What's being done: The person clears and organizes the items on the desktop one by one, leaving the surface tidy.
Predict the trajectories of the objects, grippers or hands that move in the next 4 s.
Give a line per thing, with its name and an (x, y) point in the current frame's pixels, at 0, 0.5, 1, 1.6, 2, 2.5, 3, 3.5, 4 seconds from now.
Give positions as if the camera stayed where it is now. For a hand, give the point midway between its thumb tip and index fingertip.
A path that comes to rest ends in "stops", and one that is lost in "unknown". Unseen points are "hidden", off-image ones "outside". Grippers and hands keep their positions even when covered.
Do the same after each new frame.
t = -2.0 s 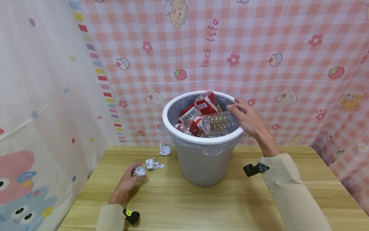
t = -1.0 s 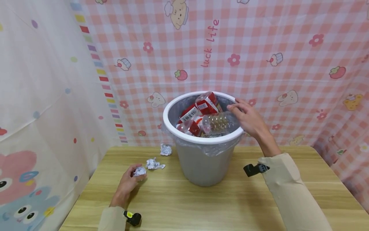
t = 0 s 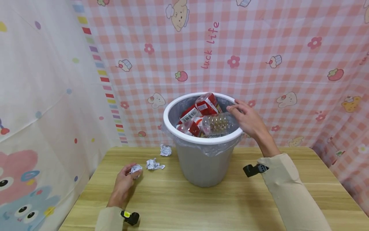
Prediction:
crumpled white paper ball: (136, 169) (135, 166) (133, 157) (138, 141) (142, 129) (148, 114) (161, 105) (172, 101) (178, 103)
left hand: (140, 165) (138, 161) (137, 152) (142, 137) (146, 126) (152, 112) (164, 103) (175, 99) (182, 101)

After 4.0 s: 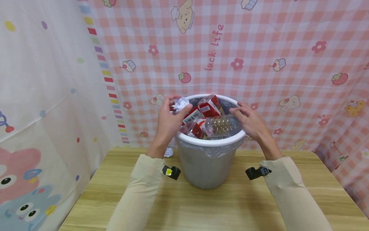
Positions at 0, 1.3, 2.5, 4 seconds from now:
crumpled white paper ball: (181, 105) hidden hidden (182, 118)
left hand: (185, 102) (185, 102) (184, 103) (156, 113)

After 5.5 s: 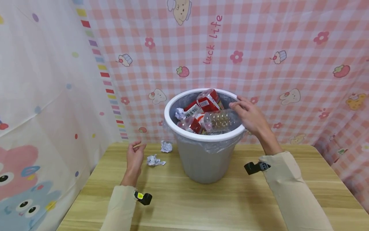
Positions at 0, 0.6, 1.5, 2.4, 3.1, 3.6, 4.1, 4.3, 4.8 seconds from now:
left hand: (144, 142) (143, 148) (152, 153) (156, 157) (157, 158) (157, 157) (154, 156) (153, 155) (151, 153)

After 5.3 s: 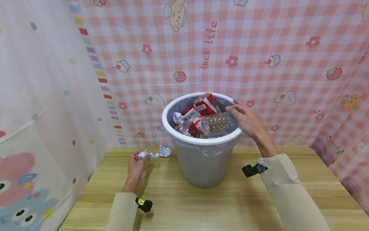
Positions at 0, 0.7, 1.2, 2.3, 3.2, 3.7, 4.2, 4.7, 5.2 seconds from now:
elongated crumpled white paper: (145, 155) (139, 146) (137, 141) (135, 124) (144, 107) (159, 103) (173, 103) (177, 105) (178, 105)
left hand: (147, 152) (141, 143) (139, 137) (137, 121) (146, 106) (160, 101) (175, 101) (179, 103) (179, 103)

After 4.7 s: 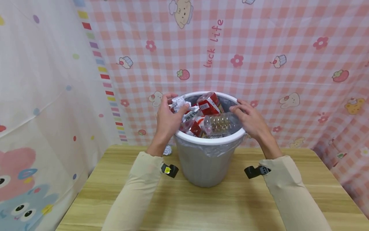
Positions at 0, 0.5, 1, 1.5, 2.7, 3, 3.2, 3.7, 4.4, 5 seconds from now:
elongated crumpled white paper: (180, 104) (182, 104) (183, 116) stops
left hand: (182, 101) (183, 102) (183, 101) (177, 101) (156, 115) (155, 121) (155, 125) (156, 134) (162, 142) (167, 145)

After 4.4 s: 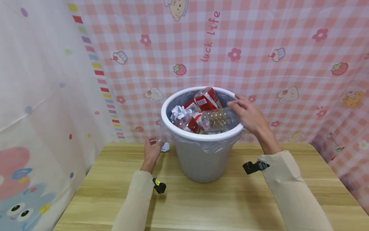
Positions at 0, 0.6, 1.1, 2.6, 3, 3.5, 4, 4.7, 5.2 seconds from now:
crumpled white paper ball: (165, 147) (164, 145) (163, 148) (162, 153) (161, 152) (156, 147) (147, 136) (142, 120) (144, 112)
left hand: (160, 139) (165, 142) (166, 146) (165, 151) (164, 150) (160, 145) (151, 133) (145, 117) (148, 109)

